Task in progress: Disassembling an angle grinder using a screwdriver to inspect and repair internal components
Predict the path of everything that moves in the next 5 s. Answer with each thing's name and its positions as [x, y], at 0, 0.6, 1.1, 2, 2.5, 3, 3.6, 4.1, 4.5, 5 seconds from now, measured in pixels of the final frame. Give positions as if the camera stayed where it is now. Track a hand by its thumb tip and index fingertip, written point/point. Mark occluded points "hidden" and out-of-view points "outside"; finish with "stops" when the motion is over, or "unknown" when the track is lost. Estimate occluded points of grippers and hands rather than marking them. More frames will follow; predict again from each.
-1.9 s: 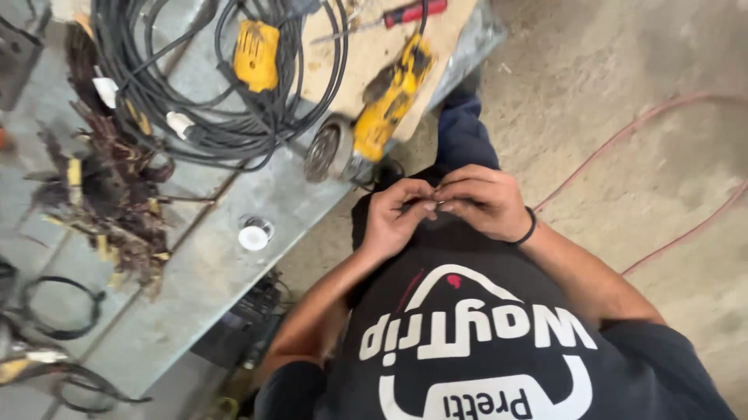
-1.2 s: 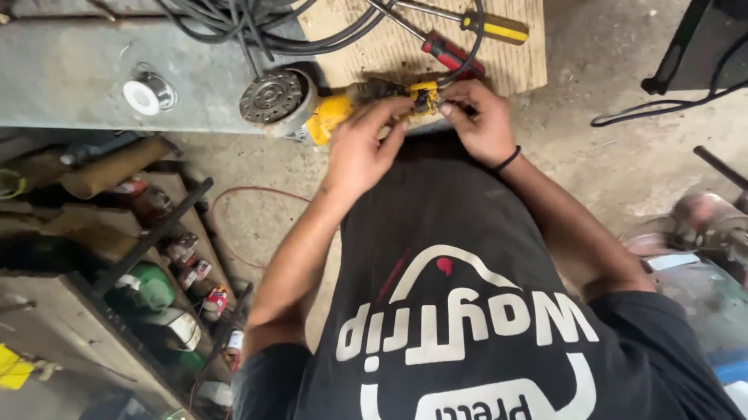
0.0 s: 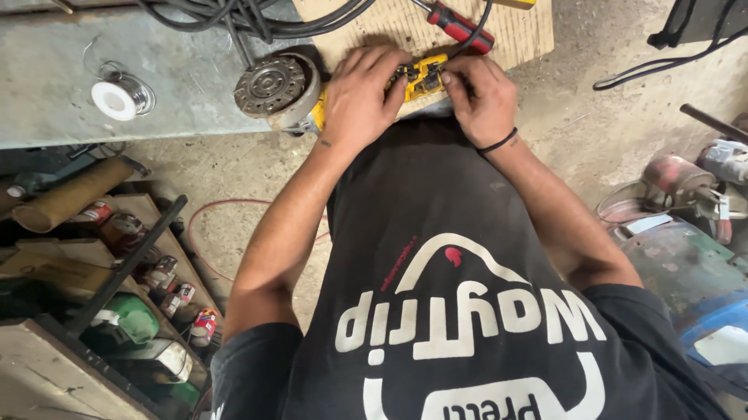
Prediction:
yellow angle grinder: [333, 96] [336, 95] [340, 94] [355, 96] [346, 97] [357, 93] [354, 86] [347, 85] [342, 86] [340, 91]
red-handled screwdriver: [437, 14] [437, 14] [437, 14] [435, 17] [473, 48] [469, 43] stops
yellow-handled screwdriver: [505, 2] [505, 2] [505, 2] [505, 2] [505, 2] [508, 77] [511, 155] [475, 138] [469, 129] [467, 124]
left hand: [403, 79]/[408, 59] [433, 74]/[434, 52] [440, 70]/[435, 52] [442, 88]/[444, 52] [437, 92]/[441, 52] [422, 90]/[436, 58] [453, 159]/[495, 101] [436, 157]/[473, 101] [438, 151]/[471, 95] [440, 152]/[471, 94]
right hand: [451, 72]/[450, 72] [448, 69]/[446, 66] [442, 70]/[448, 69] [475, 57]/[486, 27] [511, 79]/[522, 59] [523, 9]/[535, 14] [530, 211]/[541, 194] [484, 197]/[497, 183] [487, 187]/[498, 172] [485, 182]/[502, 166]

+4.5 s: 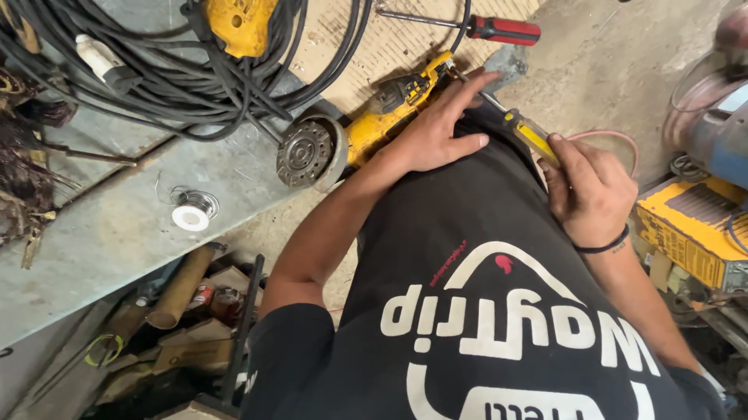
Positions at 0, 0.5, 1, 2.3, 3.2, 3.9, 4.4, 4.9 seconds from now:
yellow angle grinder: [372, 124] [366, 127] [351, 126] [335, 119] [359, 122] [496, 97] stops
yellow-handled screwdriver: [513, 119] [510, 116] [497, 109] [479, 90] [514, 78] [539, 66] [537, 64] [535, 73]
left hand: [484, 141]/[497, 76] [486, 141]/[496, 75] [497, 107]/[505, 87] [483, 87]/[488, 77] [424, 52]/[440, 32] [415, 42]/[425, 38] [418, 49]/[423, 39] [408, 42]/[422, 31]
right hand: [551, 158]/[556, 140] [547, 154]/[558, 133] [543, 133]/[581, 168] [519, 109]/[516, 89] [525, 101]/[516, 79] [539, 99]/[515, 69] [533, 99]/[513, 69] [519, 99]/[515, 74]

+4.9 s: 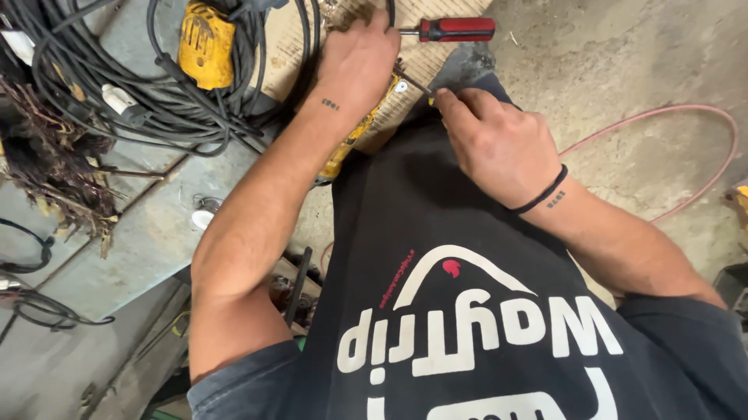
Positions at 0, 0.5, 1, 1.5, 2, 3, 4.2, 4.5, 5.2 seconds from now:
yellow angle grinder: [353, 134] [353, 134] [353, 134] [353, 134] [353, 134] [375, 136] [396, 100] [313, 148] [379, 114]
yellow-handled screwdriver: [435, 98] [445, 97] [449, 97] [451, 96] [447, 97] [454, 97] stops
left hand: [372, 61]/[386, 47] [398, 53]/[404, 42] [374, 60]/[391, 58] [380, 74]/[381, 73] [386, 68]/[391, 57] [396, 69]/[385, 68] [380, 66]/[376, 58] [365, 68]/[378, 27] [386, 62]/[384, 38]
right hand: [450, 116]/[443, 92] [465, 118]/[447, 97] [470, 115]/[454, 95] [472, 117]/[454, 96] [467, 112]/[451, 98] [472, 106]/[460, 91] [472, 100]/[462, 86] [471, 103]/[460, 86] [467, 106]/[459, 88]

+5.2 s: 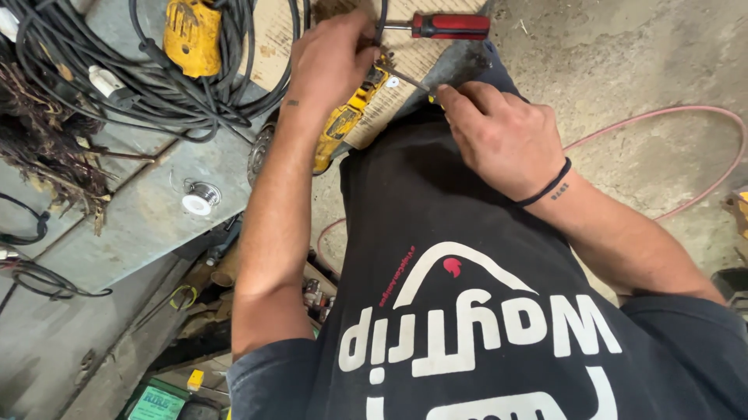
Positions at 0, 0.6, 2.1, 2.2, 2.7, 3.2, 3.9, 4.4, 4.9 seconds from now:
yellow angle grinder: [345, 120] [349, 122] [300, 132] [297, 131] [301, 129] [301, 128] [298, 130] [304, 128] [305, 130]
yellow-handled screwdriver: [436, 96] [416, 112] [427, 103] [415, 109] [439, 98] [432, 106] [433, 99] stops
left hand: [373, 54]/[371, 29] [371, 51]/[363, 42] [397, 80]/[406, 78] [395, 84]/[403, 80] [402, 83]/[410, 79] [403, 86]/[410, 78] [389, 78]/[399, 78] [398, 73]/[405, 69] [399, 72]/[402, 70]
right hand: [449, 108]/[441, 89] [418, 127]/[427, 108] [426, 120]/[441, 101] [428, 142]/[437, 89] [466, 104]/[469, 139] [435, 126]/[451, 115] [435, 130]/[449, 78] [438, 132]/[462, 64] [439, 122]/[455, 74]

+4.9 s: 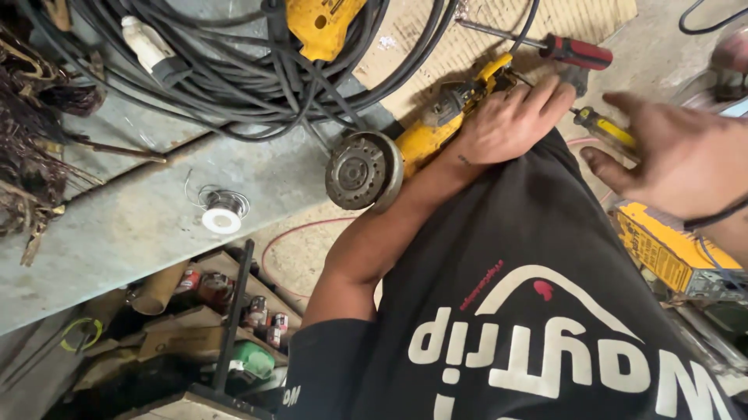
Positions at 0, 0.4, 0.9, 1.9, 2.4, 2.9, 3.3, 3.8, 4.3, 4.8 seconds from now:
yellow-handled screwdriver: [584, 117] [584, 120] [589, 111] [579, 116] [588, 115] [594, 114] [591, 111] [592, 123] [585, 130] [584, 140]
left hand: [553, 89]/[560, 88] [550, 97]/[568, 93] [550, 93]/[568, 90] [578, 111]/[562, 87] [548, 89]/[559, 85] [550, 84]/[564, 83] [555, 84]/[557, 87] [563, 96]/[559, 88] [572, 103]/[557, 91] [547, 99]/[556, 93]
right hand: [594, 144]/[608, 99] [606, 123]/[585, 132] [614, 114]/[608, 129] [589, 121]/[596, 103] [595, 144]/[601, 96] [609, 109]/[614, 121] [599, 125]/[603, 100] [601, 154]/[608, 109] [604, 133]/[600, 143] [595, 146]/[605, 147]

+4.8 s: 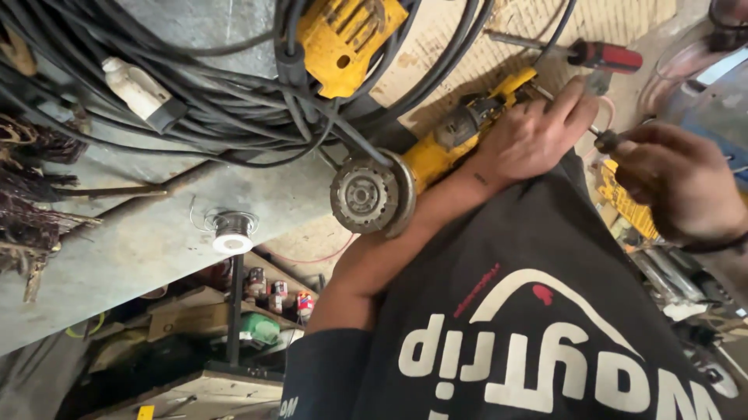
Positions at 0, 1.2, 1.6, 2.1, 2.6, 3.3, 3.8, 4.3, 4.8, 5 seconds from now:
yellow angle grinder: [431, 154] [423, 155] [414, 156] [414, 154] [410, 153] [408, 150] [423, 147] [447, 142] stops
yellow-handled screwdriver: [605, 141] [595, 147] [590, 147] [586, 146] [586, 148] [582, 148] [666, 83] outside outside outside
left hand: [575, 106]/[584, 97] [561, 112]/[575, 102] [562, 109]/[572, 105] [566, 113]/[567, 103] [554, 111]/[570, 107] [555, 117]/[574, 107] [570, 127]/[582, 106] [480, 286]/[407, 231] [401, 262]/[374, 251] [363, 208]/[346, 201]
right hand: [617, 150]/[626, 149] [594, 156]/[611, 140] [602, 156]/[602, 158] [579, 154]/[596, 153] [582, 160]/[592, 162] [573, 154]/[590, 149] [654, 104]/[660, 91] outside outside outside

